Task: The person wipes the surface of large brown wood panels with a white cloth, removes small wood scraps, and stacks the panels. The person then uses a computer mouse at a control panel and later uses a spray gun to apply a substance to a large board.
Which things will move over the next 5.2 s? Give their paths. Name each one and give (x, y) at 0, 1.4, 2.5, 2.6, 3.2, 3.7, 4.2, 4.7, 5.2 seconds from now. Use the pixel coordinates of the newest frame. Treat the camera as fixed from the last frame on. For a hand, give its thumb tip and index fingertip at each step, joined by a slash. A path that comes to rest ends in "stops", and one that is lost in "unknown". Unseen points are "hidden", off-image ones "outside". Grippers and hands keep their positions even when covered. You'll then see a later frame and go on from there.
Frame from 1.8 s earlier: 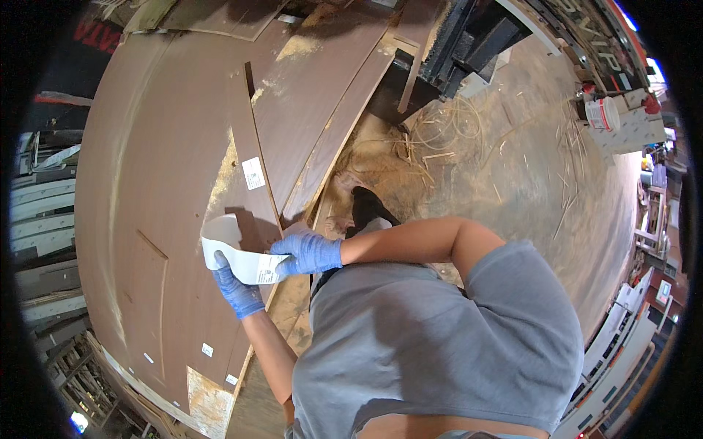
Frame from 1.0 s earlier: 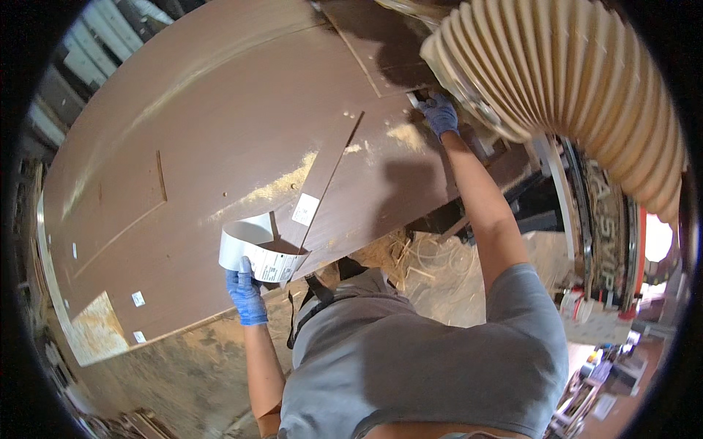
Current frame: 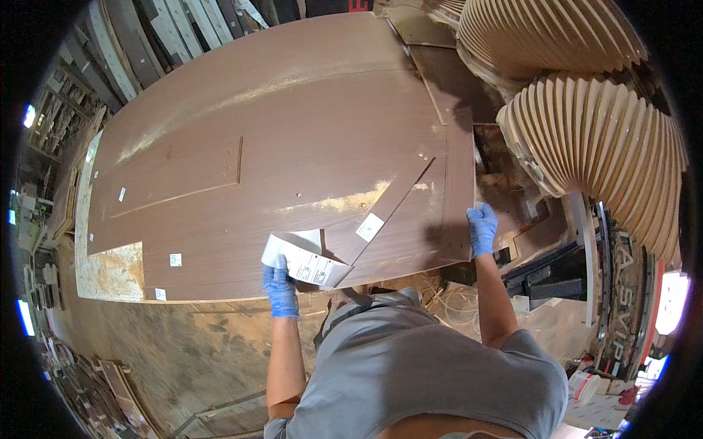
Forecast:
white label backing strip: (299, 259) (293, 277) (287, 281) (286, 281) (286, 258) (315, 235) (344, 215) (343, 198) (341, 170)
narrow brown wood strip with notch: (459, 184) (408, 207) stops
left hand: (280, 257)/(279, 248) (284, 267)/(295, 263) (270, 273)/(277, 268) (268, 272)/(274, 266) (271, 234)/(289, 233) (298, 207)/(311, 206) (327, 189)/(336, 189) (325, 175)/(328, 178) (338, 159)/(340, 162)
right hand: (468, 209)/(472, 206) (306, 286)/(296, 270) (377, 235)/(381, 223) (379, 232)/(386, 217) (300, 266)/(296, 243) (320, 223)/(314, 213) (347, 201)/(338, 193) (353, 178)/(345, 162) (357, 162)/(356, 159)

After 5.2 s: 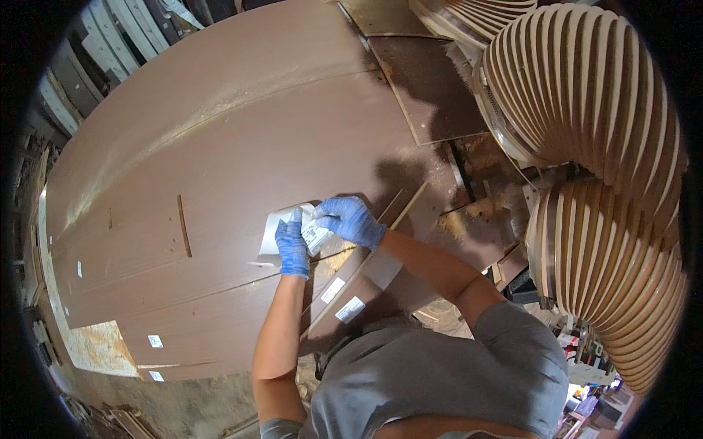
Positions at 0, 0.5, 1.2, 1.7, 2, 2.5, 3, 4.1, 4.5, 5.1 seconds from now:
white label backing strip: (302, 228) (291, 218) (292, 214) (288, 206) (286, 202) (283, 198) (289, 196) (220, 382) (226, 376) (226, 371)
rectangular brown wood panel: (390, 18) (390, 18) (390, 18) (390, 18) (393, 16) (398, 13) (359, 48) (248, 275) (255, 259) (255, 259)
white printed sticker: (316, 228) (405, 90) (436, 106) hidden hidden hidden (435, 111) stops
left hand: (295, 211)/(298, 211) (273, 195)/(273, 201) (272, 192)/(271, 196) (269, 184)/(269, 187) (272, 183)/(270, 190) (271, 182)/(271, 188) (272, 174)/(270, 176) (216, 385)/(206, 376) (198, 380)/(187, 364) (216, 369)/(205, 355)
right hand: (320, 221)/(318, 215) (412, 100)/(405, 96) (446, 104)/(467, 100) (400, 42)/(392, 49) (376, 28)/(377, 36) (383, 28)/(379, 28) (359, 97)/(354, 99) (244, 343)/(235, 337) (249, 381)/(230, 367) (267, 373)/(263, 368)

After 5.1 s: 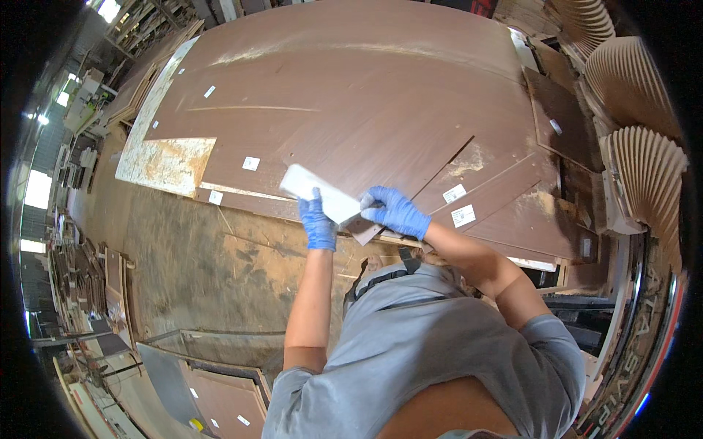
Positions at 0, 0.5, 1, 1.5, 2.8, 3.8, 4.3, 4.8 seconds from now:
white label backing strip: (323, 195) (297, 221) (392, 215) (430, 209) (336, 190) (255, 236) (249, 188) (301, 175)
narrow brown wood strip with notch: (490, 200) (490, 200) (490, 200) (489, 207) (365, 91) (253, 143) (295, 109) (395, 136)
rectangular brown wood panel: (560, 119) (560, 119) (560, 119) (560, 119) (552, 119) (419, 134) (410, 171) (407, 172)
white printed sticker: (464, 215) (464, 215) (464, 215) (464, 215) (355, 153) (255, 187) (277, 157) (371, 157)
white printed sticker: (555, 126) (555, 126) (555, 126) (555, 126) (553, 131) (422, 145) (374, 193) (363, 194)
white printed sticker: (366, 202) (399, 156) (406, 154) (406, 154) (406, 154) hidden hidden hidden
left hand: (315, 189)/(307, 181) (286, 222)/(285, 215) (406, 228)/(398, 214) (433, 229)/(434, 225) (355, 197)/(329, 184) (259, 238)/(244, 219) (252, 202)/(239, 185) (295, 145)/(302, 141)
right hand: (364, 213)/(363, 208) (388, 176)/(395, 150) (472, 233)/(475, 234) (452, 236)/(447, 228) (568, 153)/(563, 153) (452, 174)/(441, 163) (405, 216)/(399, 216) (512, 240)/(512, 240)

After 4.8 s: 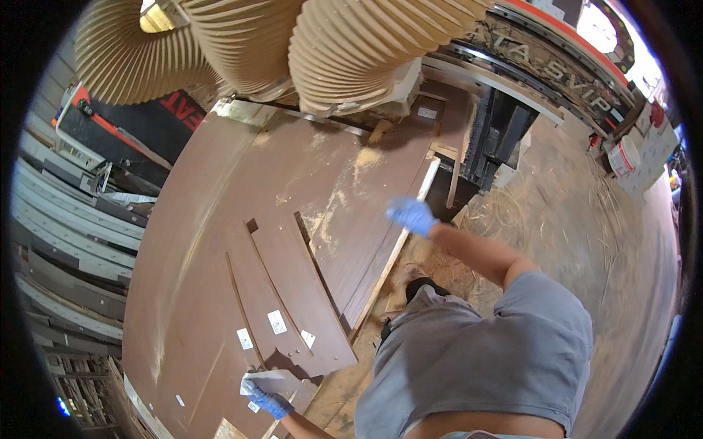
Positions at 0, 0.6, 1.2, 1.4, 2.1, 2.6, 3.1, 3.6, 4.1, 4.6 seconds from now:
white label backing strip: (275, 384) (315, 273) (428, 263) (412, 257) (382, 266) (380, 267) (396, 247) (394, 255) (393, 256) (386, 273)
L-shaped wood scrap: (453, 130) (469, 138) (572, 284) (621, 251) hidden hidden hidden hidden hidden hidden
small brown wood pieces: (426, 113) (426, 113) (426, 113) (426, 113) (421, 114) (418, 118) (458, 130) (456, 162) (446, 83) (430, 78)
left hand: (247, 381)/(247, 371) (297, 279)/(293, 267) (419, 242)/(419, 232) (399, 236)/(401, 229) (363, 264)/(354, 260) (368, 264)/(359, 264) (382, 238)/(376, 238) (379, 249)/(378, 248) (374, 250)/(372, 248) (366, 270)/(360, 271)
right hand: (387, 213)/(390, 209) (467, 176)/(467, 184) (524, 338)/(523, 340) (592, 283)/(587, 286) (376, 123)/(376, 114) (398, 110)/(405, 109) (437, 118)/(447, 114) (454, 148)/(454, 153) (446, 95)/(453, 81) (433, 93)/(433, 82)

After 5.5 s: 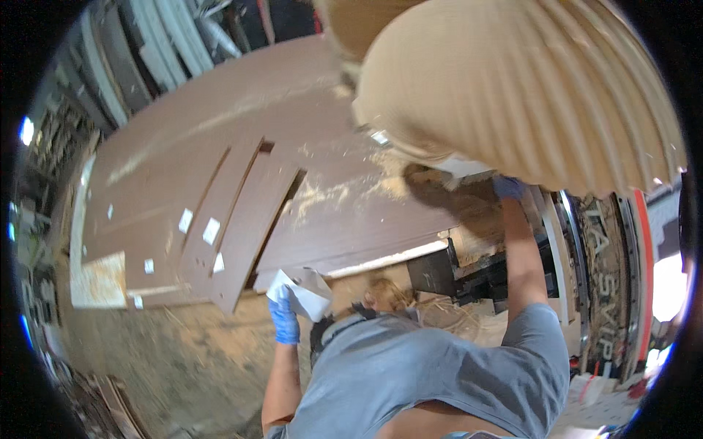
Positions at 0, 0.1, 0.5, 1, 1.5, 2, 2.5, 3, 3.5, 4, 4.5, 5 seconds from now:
white label backing strip: (302, 292) (294, 302) (301, 300) (280, 324) (180, 265) (169, 241) (205, 334) (216, 323) (223, 414) outside outside outside
narrow brown wood strip: (198, 198) (198, 198) (198, 198) (198, 198) (198, 198) (198, 198) (214, 284) (219, 263) (174, 381) outside outside outside
narrow brown wood strip with notch: (223, 206) (223, 206) (223, 206) (223, 206) (223, 206) (223, 206) (239, 266) (239, 252) (159, 362) outside outside outside
rectangular brown wood panel: (250, 228) (250, 228) (250, 228) (250, 228) (250, 228) (239, 254) (250, 286) (244, 255) (179, 362) outside outside outside
small brown wood pieces: (512, 188) (512, 189) (470, 184) (468, 191) (283, 239) (260, 245) (300, 269) (299, 246) (178, 320) (181, 437) outside outside
white printed sticker: (211, 230) (211, 230) (211, 230) (211, 230) (211, 230) (211, 230) (232, 292) (246, 290) (177, 366) outside outside outside
left hand: (283, 290)/(288, 282) (275, 299)/(281, 291) (283, 289)/(290, 286) (265, 318)/(272, 312) (163, 242)/(161, 242) (176, 242)/(176, 246) (200, 327)/(209, 326) (205, 309)/(213, 310) (210, 414)/(215, 409) outside outside outside
right hand: (490, 176)/(503, 169) (500, 190)/(515, 183) (463, 186)/(478, 178) (471, 195)/(492, 183) (289, 242)/(287, 239) (263, 247)/(268, 245) (305, 270)/(305, 270) (299, 238)/(294, 246) (170, 316)/(178, 317) (175, 438)/(179, 433) outside outside

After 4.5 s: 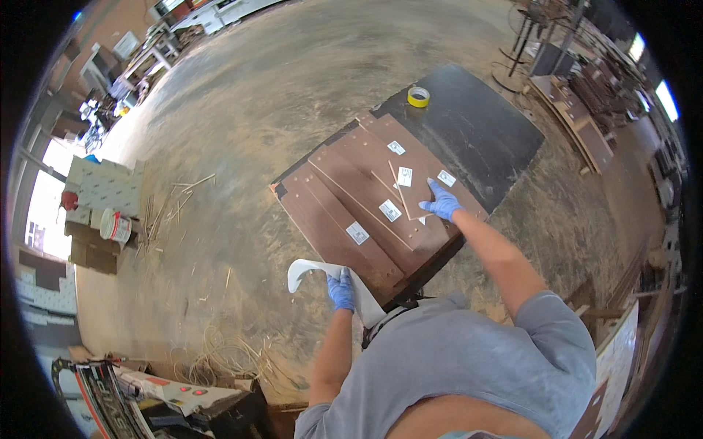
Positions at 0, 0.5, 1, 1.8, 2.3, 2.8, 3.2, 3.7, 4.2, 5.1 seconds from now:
white label backing strip: (335, 274) (364, 264) (391, 220) (418, 204) (413, 220) (471, 240) (544, 219) (568, 188) (580, 153) (559, 105)
narrow brown wood strip: (347, 222) (348, 222) (381, 183) (408, 163) (408, 163) (408, 163) (408, 163) (408, 163) hidden hidden
narrow brown wood strip with notch: (371, 195) (368, 194) (397, 184) (422, 165) (422, 165) (422, 165) (422, 165) (422, 165) hidden hidden
small brown wood pieces: (413, 189) (409, 184) (432, 185) (463, 167) (474, 174) (506, 244) (558, 231) (581, 191) (593, 159) (595, 120)
white printed sticker: (390, 211) (444, 181) (444, 181) (444, 181) (444, 181) (444, 181) (444, 181) hidden hidden hidden
left hand: (344, 269)/(335, 265) (368, 251)/(350, 250) (404, 223)/(393, 220) (430, 227)/(421, 218) (422, 245)/(416, 236) (475, 231)/(474, 233) (550, 215)/(547, 217) (572, 186)/(572, 190) (583, 151)/(583, 154) (564, 99)/(562, 103)
right hand: (421, 206)/(430, 180) (422, 198)/(429, 176) (442, 192)/(443, 180) (472, 173)/(479, 162) (486, 181)/(490, 176) (520, 257)/(509, 253) (562, 249)/(558, 241) (585, 197)/(583, 198) (595, 163)/(590, 167) (598, 119)/(595, 127)

